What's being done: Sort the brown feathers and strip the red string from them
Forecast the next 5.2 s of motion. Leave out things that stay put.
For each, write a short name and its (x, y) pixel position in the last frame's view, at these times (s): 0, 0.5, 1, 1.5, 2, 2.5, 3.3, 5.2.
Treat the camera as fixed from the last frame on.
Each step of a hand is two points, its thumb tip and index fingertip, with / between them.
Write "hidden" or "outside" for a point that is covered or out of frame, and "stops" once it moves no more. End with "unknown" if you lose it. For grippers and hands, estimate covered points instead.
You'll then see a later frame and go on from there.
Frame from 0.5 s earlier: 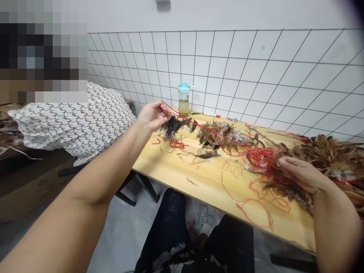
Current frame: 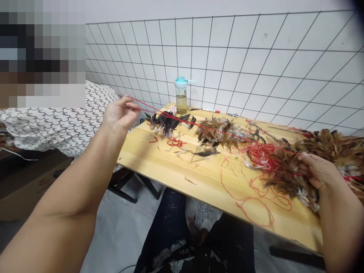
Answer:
black scissors: (257, 136) (257, 136) (257, 136) (257, 136) (260, 141) (242, 146) (195, 159) (202, 159)
long red string: (210, 130) (205, 144) (208, 134) (219, 163) (222, 169) (223, 169) (223, 161) (222, 137)
left hand: (131, 99)/(125, 95) (114, 106)/(101, 98) (209, 98)/(211, 92) (196, 130)/(197, 127) (273, 131)/(268, 135) unknown
right hand: (297, 151)/(299, 160) (296, 157)/(299, 159) (205, 143)/(201, 131) (230, 155)/(230, 164) (225, 169)/(221, 170) (226, 166)/(222, 167) (236, 153)/(236, 161) (238, 135)/(251, 143)

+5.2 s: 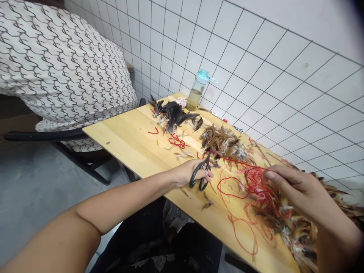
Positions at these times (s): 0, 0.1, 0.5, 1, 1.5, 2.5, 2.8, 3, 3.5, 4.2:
black scissors: (202, 171) (200, 168) (188, 148) (186, 165) (201, 175) (175, 152) (173, 153) (173, 153) (173, 157) (184, 169)
long red string: (239, 162) (238, 160) (229, 145) (232, 171) (223, 172) (210, 164) (209, 164) (208, 164) (212, 168) (212, 173)
left hand: (214, 175)/(213, 168) (212, 171)/(212, 165) (199, 149)/(198, 144) (197, 166)/(200, 162) (214, 177)/(215, 172) (188, 152)/(189, 147) (185, 151)/(186, 150) (185, 153)/(187, 152) (186, 156)/(188, 154) (198, 170)/(199, 165)
right hand: (264, 172)/(270, 180) (262, 170)/(265, 179) (244, 155)/(245, 163) (235, 137)/(235, 148) (221, 141)/(223, 151) (205, 141)/(204, 147) (205, 141)/(204, 148) (204, 143)/(203, 151) (208, 141)/(207, 148) (203, 147)/(204, 150)

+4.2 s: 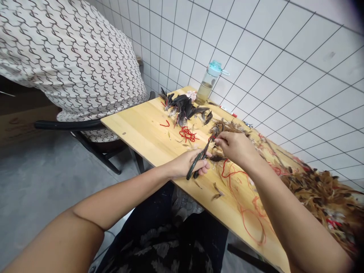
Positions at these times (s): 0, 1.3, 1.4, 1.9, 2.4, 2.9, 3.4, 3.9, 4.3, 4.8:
black scissors: (199, 160) (206, 166) (205, 165) (198, 152) (184, 140) (213, 151) (213, 152) (202, 140) (193, 146) (216, 178)
long red string: (225, 165) (229, 168) (228, 168) (228, 163) (228, 162) (228, 158) (228, 165) (216, 145) (230, 150) (234, 148)
left hand: (212, 161)/(212, 157) (219, 171)/(217, 163) (218, 170)/(216, 162) (209, 153)/(208, 148) (197, 142)/(196, 135) (229, 157)/(219, 145) (230, 155)/(220, 144) (214, 138)/(206, 132) (201, 134)/(202, 140) (230, 173)/(232, 177)
right hand: (217, 140)/(216, 143) (221, 145)/(219, 150) (220, 145)/(219, 149) (216, 140)/(214, 144) (219, 132)/(216, 140) (217, 127)/(217, 135) (213, 132)/(213, 139) (219, 149)/(219, 149) (237, 145)/(235, 153) (243, 143)/(239, 150)

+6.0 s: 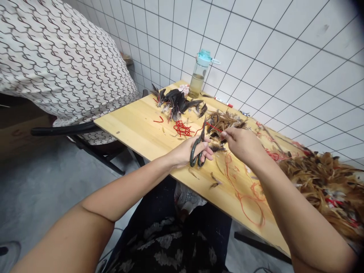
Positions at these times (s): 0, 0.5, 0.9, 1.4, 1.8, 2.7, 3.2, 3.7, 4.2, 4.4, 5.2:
black scissors: (198, 147) (186, 133) (189, 154) (201, 144) (204, 146) (202, 169) (207, 164) (202, 155) (182, 132) (193, 138) (215, 159)
long red string: (216, 130) (219, 135) (219, 136) (214, 138) (211, 139) (231, 136) (225, 142) (220, 136) (215, 134) (210, 134) (231, 143)
left hand: (211, 142)/(211, 142) (196, 127)/(197, 128) (202, 154)/(204, 152) (217, 142)/(212, 136) (218, 142)/(211, 139) (216, 164)/(218, 165) (224, 161)/(223, 160) (219, 150)/(216, 153) (196, 128)/(194, 124) (209, 137)/(203, 130) (218, 165)/(221, 161)
right hand: (224, 134)/(222, 140) (223, 131)/(221, 139) (222, 131)/(220, 140) (218, 140)/(217, 143) (219, 150)/(216, 149) (240, 135)/(237, 139) (234, 146)/(232, 150) (228, 141)/(226, 146) (223, 135)/(222, 140) (219, 136)/(218, 141) (224, 116)/(218, 127)

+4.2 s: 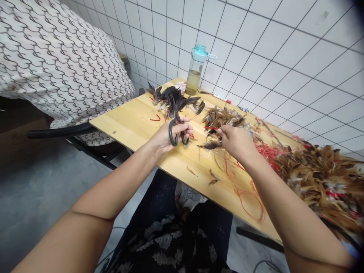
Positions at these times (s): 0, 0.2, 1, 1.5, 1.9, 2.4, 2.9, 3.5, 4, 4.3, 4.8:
black scissors: (178, 129) (189, 135) (213, 156) (210, 149) (210, 147) (203, 154) (200, 158) (195, 159) (198, 156) (193, 151) (184, 146)
long red string: (213, 130) (206, 131) (227, 138) (220, 132) (222, 128) (220, 139) (223, 136) (221, 139) (213, 137) (208, 131) (206, 138)
left hand: (192, 124)/(190, 120) (205, 133)/(200, 126) (215, 161)/(218, 158) (208, 151)/(217, 142) (210, 154)/(216, 149) (222, 154)/(223, 156) (214, 152)/(224, 163) (211, 156)/(215, 157) (216, 157)/(215, 155) (209, 152)/(205, 153) (198, 144)/(196, 151)
right hand: (220, 131)/(219, 136) (216, 132)/(215, 137) (219, 110)/(214, 123) (215, 119)/(208, 127) (223, 117)/(212, 124) (219, 141)/(215, 144) (218, 145)/(215, 146) (221, 136)/(222, 146) (215, 136)/(213, 146) (208, 130)/(207, 139) (202, 126)/(201, 135)

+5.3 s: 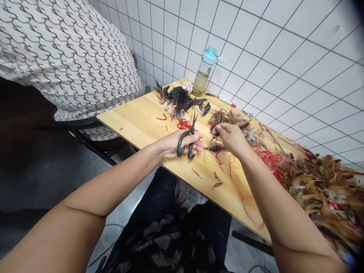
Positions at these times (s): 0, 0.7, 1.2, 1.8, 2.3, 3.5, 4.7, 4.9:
black scissors: (188, 140) (208, 150) (212, 153) (209, 152) (210, 155) (214, 169) (215, 180) (217, 191)
long red string: (218, 152) (236, 140) (232, 139) (236, 138) (234, 146) (235, 159) (236, 169) (236, 175)
left hand: (203, 137)/(202, 139) (204, 154)/(209, 150) (209, 155)/(211, 155) (204, 154)/(208, 152) (206, 158)/(208, 159) (226, 177)/(228, 182) (232, 184)/(233, 187) (236, 189)/(237, 193)
right hand: (216, 125)/(213, 134) (235, 112)/(234, 127) (231, 122)/(231, 134) (232, 120)/(232, 132) (226, 126)/(228, 137) (238, 165)/(227, 162) (235, 176)/(235, 185) (235, 181)/(238, 192)

